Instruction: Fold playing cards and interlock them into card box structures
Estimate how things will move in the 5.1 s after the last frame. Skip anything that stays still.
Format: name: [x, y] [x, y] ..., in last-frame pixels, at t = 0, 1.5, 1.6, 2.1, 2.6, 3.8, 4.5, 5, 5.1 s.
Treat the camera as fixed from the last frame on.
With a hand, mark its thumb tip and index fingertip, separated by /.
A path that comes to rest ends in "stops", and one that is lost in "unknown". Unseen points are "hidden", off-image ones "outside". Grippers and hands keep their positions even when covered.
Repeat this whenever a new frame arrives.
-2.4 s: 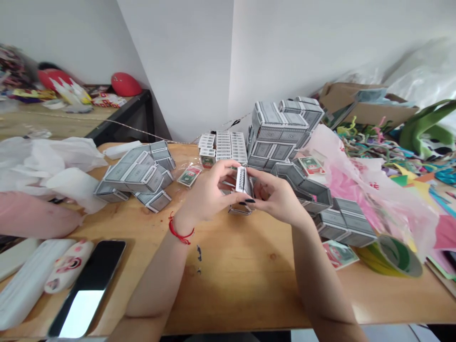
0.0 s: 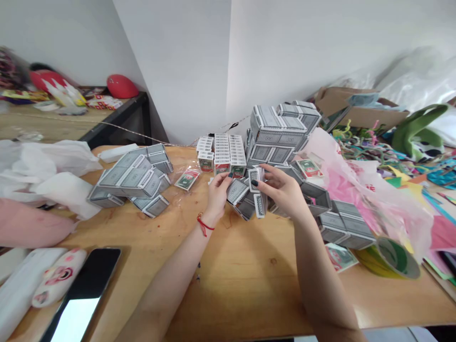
folded grey playing-card panel: [257, 187] [250, 196] [250, 196] [248, 197] [246, 196] [242, 199] [240, 202] [252, 193] [250, 191]
small open grey playing-card box structure: [241, 199] [236, 205] [235, 205] [236, 210] [236, 210] [234, 220] hidden hidden hidden
left hand: [231, 178]/[232, 176] [218, 182]/[235, 185] [220, 182]/[236, 184] [223, 180]/[237, 182] [223, 179]/[236, 180] [219, 178]/[227, 175] [222, 172]/[223, 163] [251, 198]/[253, 190] [247, 195]/[247, 187]
right hand: [258, 184]/[261, 167] [251, 207]/[246, 181] [251, 207]/[247, 178] [251, 209]/[248, 181] [247, 210]/[244, 182] [239, 207]/[244, 183] [244, 197]/[254, 176] [260, 183]/[271, 167] [260, 184]/[273, 164]

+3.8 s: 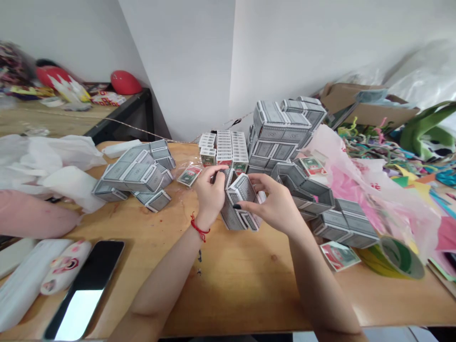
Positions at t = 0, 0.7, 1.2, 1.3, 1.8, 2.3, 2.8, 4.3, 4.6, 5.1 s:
folded grey playing-card panel: [243, 195] [241, 198] [253, 188] [252, 187] [221, 163] [236, 162] [249, 162] [257, 161] [256, 161] [252, 162]
small open grey playing-card box structure: [235, 216] hidden hidden hidden [230, 196] stops
left hand: [220, 174]/[229, 170] [224, 168]/[225, 159] [253, 194]/[255, 186] [248, 190]/[249, 182] [227, 166]/[224, 153] [237, 174]/[236, 161] [238, 176]/[237, 161] [244, 176]/[241, 165] [244, 176]/[241, 165] [238, 174]/[235, 160]
right hand: [241, 202]/[246, 179] [246, 193]/[256, 173] [261, 179]/[274, 163] [262, 179]/[276, 160] [246, 181]/[244, 178] [252, 180]/[256, 178] [251, 178]/[256, 176] [256, 180]/[265, 178] [254, 180]/[264, 178] [251, 178]/[258, 178]

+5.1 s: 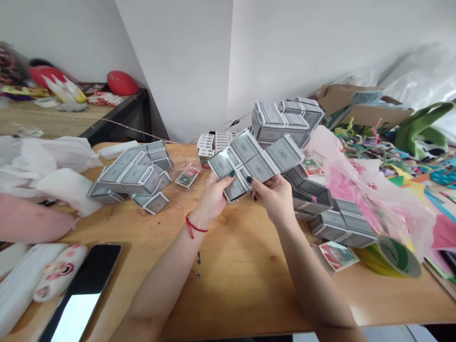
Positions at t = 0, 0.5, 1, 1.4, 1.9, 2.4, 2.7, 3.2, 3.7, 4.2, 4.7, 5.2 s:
folded grey playing-card panel: [251, 163] [238, 165] [240, 164] [240, 165] [234, 166] [237, 183] [240, 187] [244, 192] [243, 191] [244, 191] [248, 190] [250, 192]
left hand: [237, 175]/[233, 161] [219, 169]/[217, 165] [222, 169]/[218, 164] [221, 168]/[217, 165] [212, 162]/[214, 158] [235, 174]/[237, 165] [236, 178]/[241, 167] [228, 173]/[227, 170] [228, 171]/[229, 168] [230, 172]/[228, 175] [233, 174]/[231, 171] [234, 173]/[236, 174]
right hand: [250, 179]/[258, 179] [241, 185]/[247, 185] [245, 183]/[249, 184] [243, 184]/[248, 185] [242, 201]/[235, 200] [263, 185]/[258, 184] [251, 192]/[246, 182] [252, 192]/[249, 185] [252, 188]/[251, 184] [251, 185]/[250, 180] [254, 184]/[257, 179] [257, 186]/[260, 180]

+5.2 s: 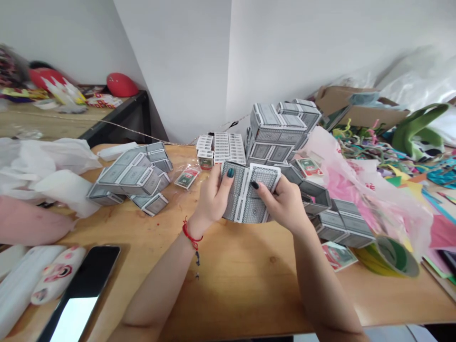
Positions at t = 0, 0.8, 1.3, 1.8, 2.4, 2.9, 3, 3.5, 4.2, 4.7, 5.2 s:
folded grey playing-card panel: [249, 193] [242, 197] [248, 196] [232, 191] [228, 188] [229, 192] [229, 193] [224, 193] [225, 198] [242, 198] [230, 190]
small open grey playing-card box structure: [246, 208] [246, 208] [246, 208] [246, 208] [246, 208] [246, 208] [246, 208] [246, 208] [246, 208] [257, 203] [251, 194]
left hand: [232, 173]/[235, 174] [233, 174]/[227, 183] [233, 172]/[234, 183] [228, 170]/[232, 170] [224, 173]/[224, 177] [227, 176]/[224, 182] [229, 179]/[228, 183] [228, 193]/[214, 202] [222, 190]/[214, 199] [244, 197]/[242, 202] [223, 189]/[222, 198]
right hand: [255, 187]/[258, 181] [248, 183]/[258, 176] [255, 183]/[264, 175] [251, 188]/[248, 191] [247, 193]/[245, 194] [243, 198]/[247, 202] [243, 199]/[247, 202] [248, 191]/[248, 189] [246, 227]/[247, 217] [260, 206]/[250, 205] [249, 200]/[264, 186]

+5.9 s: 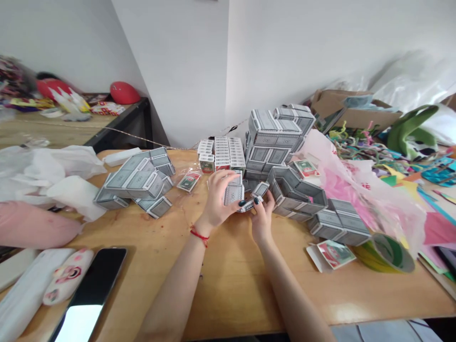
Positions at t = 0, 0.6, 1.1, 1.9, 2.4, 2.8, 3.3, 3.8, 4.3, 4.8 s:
folded grey playing-card panel: [234, 190] [235, 195] [238, 197] [238, 194] [241, 194] [243, 193] [245, 193] stops
left hand: [246, 203]/[240, 179] [241, 222]/[245, 190] [243, 214]/[248, 190] [242, 209]/[249, 187] [235, 208]/[251, 185] [233, 208]/[250, 182] [234, 209]/[254, 193] [235, 213]/[257, 196] [236, 214]/[257, 202] [244, 217]/[260, 201]

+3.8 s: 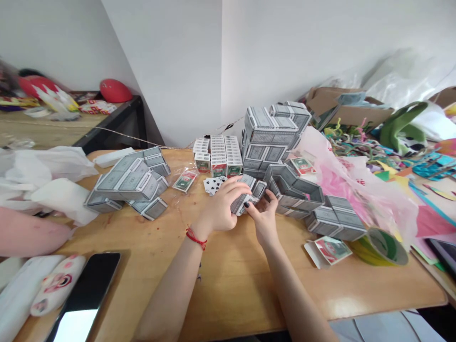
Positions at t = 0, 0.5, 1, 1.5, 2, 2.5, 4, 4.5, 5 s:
left hand: [232, 212]/[254, 195] [234, 214]/[255, 201] [242, 217]/[257, 200] [246, 220]/[256, 202] [245, 196]/[248, 180] [239, 190]/[230, 195] [240, 191]/[233, 205] [234, 193]/[237, 187] [238, 198]/[239, 186]
right hand: [248, 204]/[266, 190] [247, 205]/[265, 191] [250, 203]/[264, 192] [255, 202]/[261, 192] [258, 203]/[264, 191] [259, 203]/[269, 192] [251, 207]/[266, 192] [245, 208]/[269, 191] [251, 199]/[247, 191]

